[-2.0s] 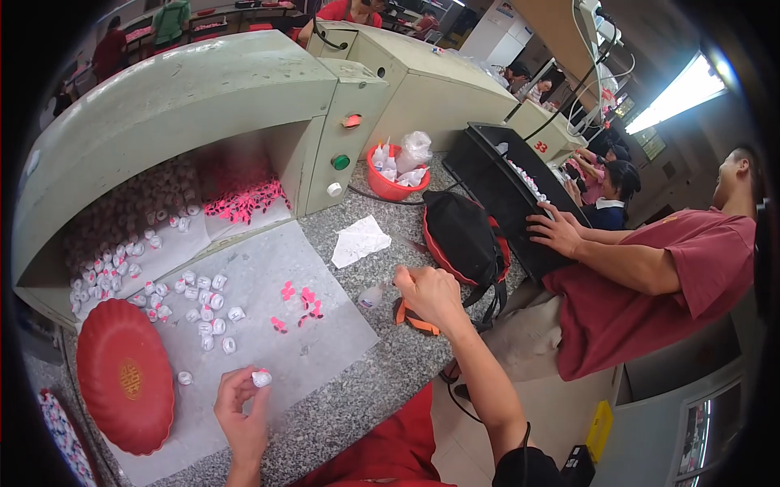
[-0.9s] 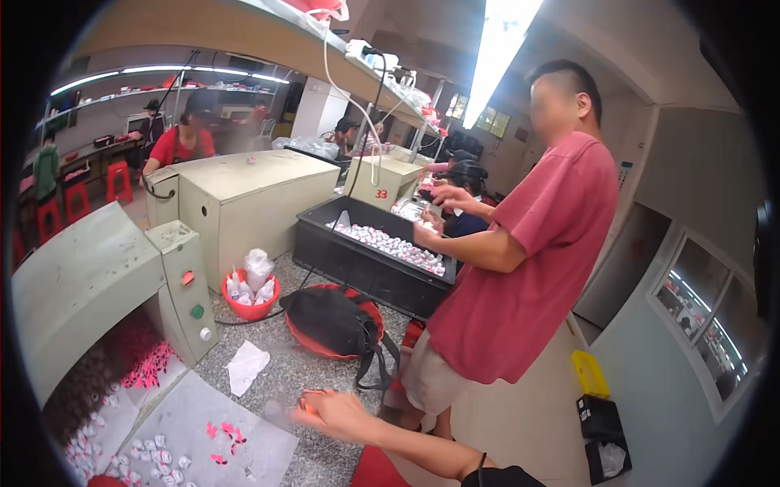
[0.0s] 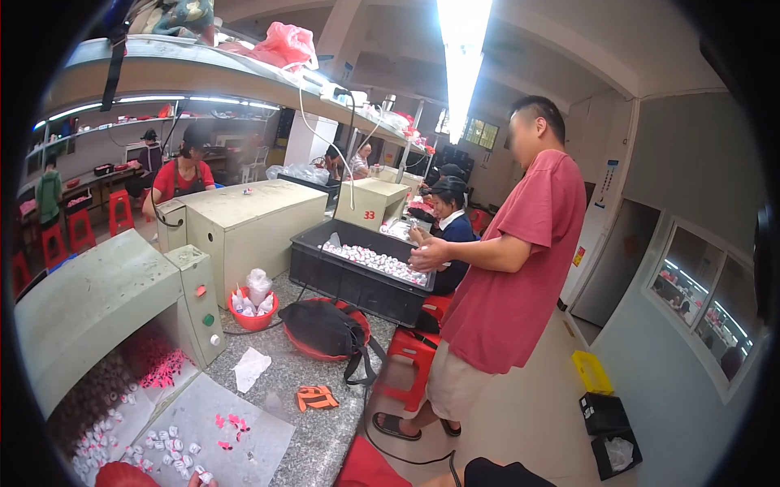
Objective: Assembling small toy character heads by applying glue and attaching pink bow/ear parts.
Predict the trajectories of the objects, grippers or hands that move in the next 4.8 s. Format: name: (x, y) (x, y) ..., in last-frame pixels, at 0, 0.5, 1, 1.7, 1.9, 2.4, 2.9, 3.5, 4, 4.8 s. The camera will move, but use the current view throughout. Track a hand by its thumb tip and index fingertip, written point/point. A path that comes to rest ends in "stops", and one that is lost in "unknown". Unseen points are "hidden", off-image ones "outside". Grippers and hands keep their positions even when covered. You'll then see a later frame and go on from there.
right hand: outside outside outside outside outside outside (418, 291)/(436, 283) (324, 443)/(318, 432) (410, 298)/(432, 278) (295, 410)/(291, 405)

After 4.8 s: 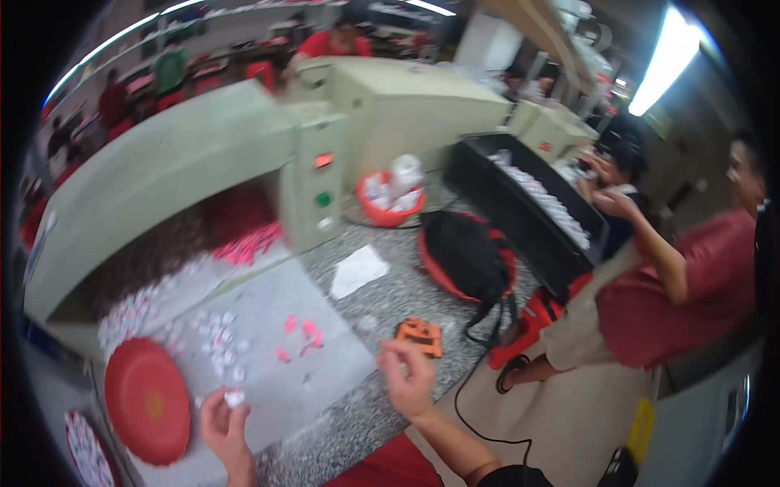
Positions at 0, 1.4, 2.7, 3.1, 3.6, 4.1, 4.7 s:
white toy head with pink bow: (234, 398) (238, 393) (293, 406) (292, 402) (287, 401) (249, 382) (257, 378)
small translucent glue bottle: (367, 324) (365, 323) (384, 264) (380, 320) (421, 324) (353, 354) (331, 337)
orange and black striped cloth: (419, 336) (419, 336) (419, 336) (419, 336) (407, 333) (349, 294) (349, 294)
left hand: (239, 407)/(221, 388) (242, 402)/(224, 382) (299, 415)/(289, 398) (295, 413)/(285, 396) (289, 410)/(279, 392) (255, 393)/(243, 373) (265, 393)/(250, 370)
right hand: (388, 352)/(386, 344) (354, 339)/(367, 299) (394, 267)/(398, 259) (390, 328)/(384, 318) (418, 331)/(417, 317) (339, 368)/(331, 361) (312, 363)/(304, 334)

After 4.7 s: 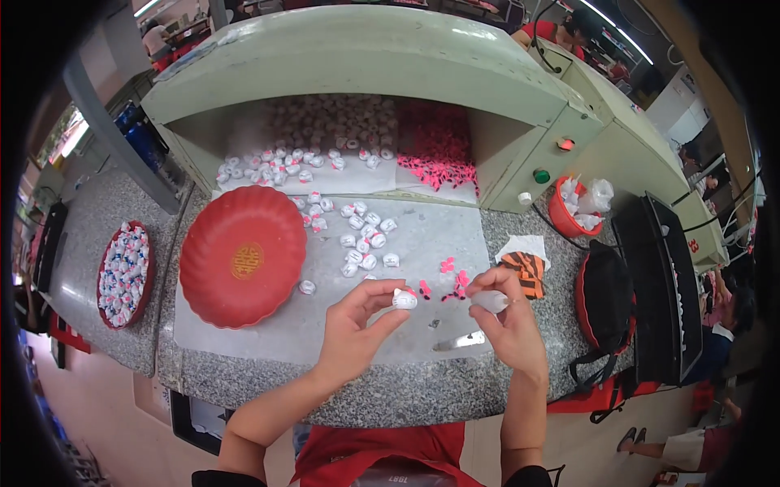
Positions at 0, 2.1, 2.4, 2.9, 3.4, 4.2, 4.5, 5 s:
white toy head with pink bow: (405, 298) hidden hidden (385, 296) (398, 316) (380, 328) (381, 322) (384, 320)
small translucent glue bottle: (490, 301) (436, 360) (439, 359) (434, 360) (480, 321) (513, 310) stops
right hand: (467, 314)/(479, 284) (427, 363)/(436, 332) (428, 362)/(438, 332) (426, 364)/(434, 334) (471, 335)/(479, 302) (497, 368)/(504, 354) (415, 461)/(413, 457) (407, 444)/(416, 434)

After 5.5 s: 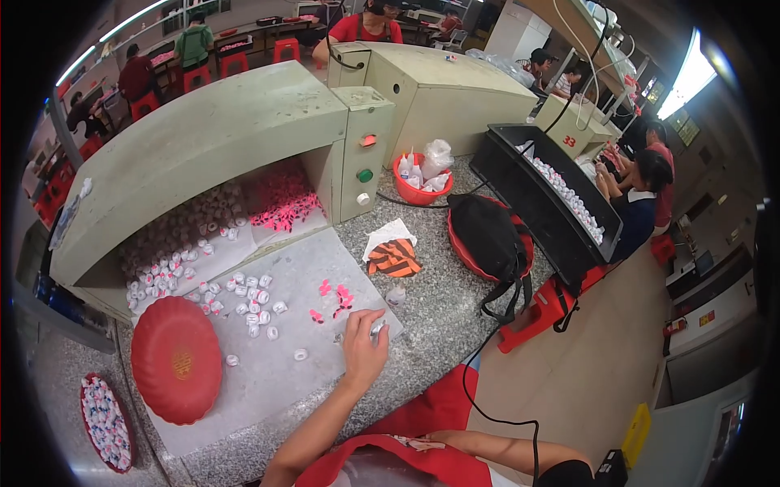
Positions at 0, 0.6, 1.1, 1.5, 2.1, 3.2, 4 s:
orange lighter: hidden (425, 429) (432, 319) (426, 301) (424, 292) (423, 295) hidden
right hand: (417, 459)/(404, 454) (432, 430)/(422, 420) (425, 323)/(419, 336) (414, 303)/(437, 306) (415, 293)/(437, 296) (411, 297)/(436, 297) (438, 432)/(432, 432)

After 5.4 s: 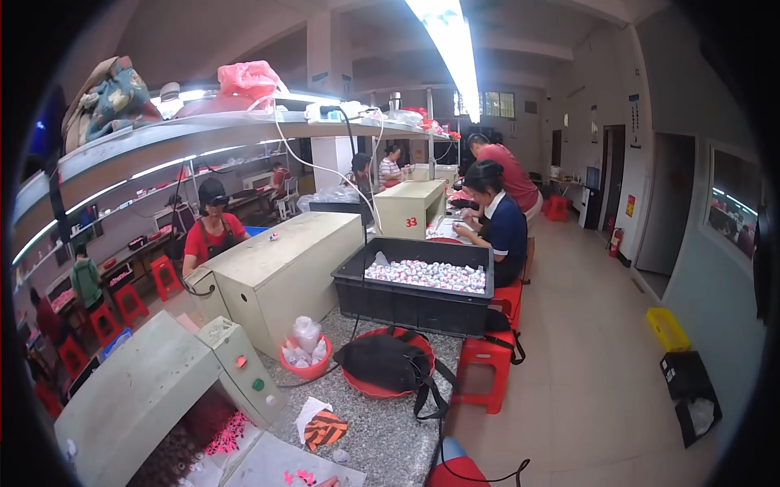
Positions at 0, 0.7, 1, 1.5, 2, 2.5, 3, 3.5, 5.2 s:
small translucent glue bottle: (340, 455) (340, 455) (340, 455) (340, 455) (340, 455) (339, 453) (284, 485) outside outside
left hand: (339, 486)/(335, 480) (335, 486)/(333, 479) outside/(338, 480) outside outside outside outside outside outside
right hand: outside outside outside outside (371, 441)/(366, 440) (344, 458)/(336, 437) outside/(281, 476) outside outside

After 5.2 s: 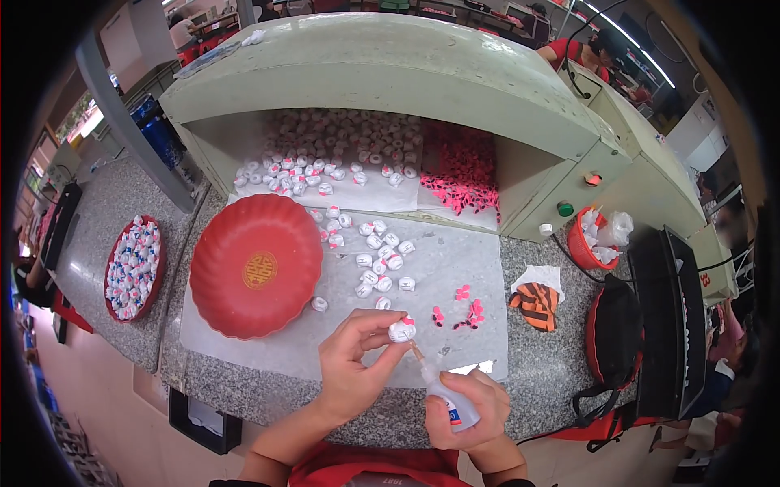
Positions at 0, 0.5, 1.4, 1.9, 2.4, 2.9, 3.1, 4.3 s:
small translucent glue bottle: (450, 401) (446, 404) (462, 396) (469, 395) (470, 393) (470, 391) (472, 393) (448, 311)
right hand: (428, 394)/(445, 373) (426, 397)/(441, 376) (434, 390)/(450, 370) (437, 391)/(454, 369) (434, 391)/(452, 370) (435, 389)/(454, 368) (435, 392)/(452, 371) (435, 312)/(444, 306)

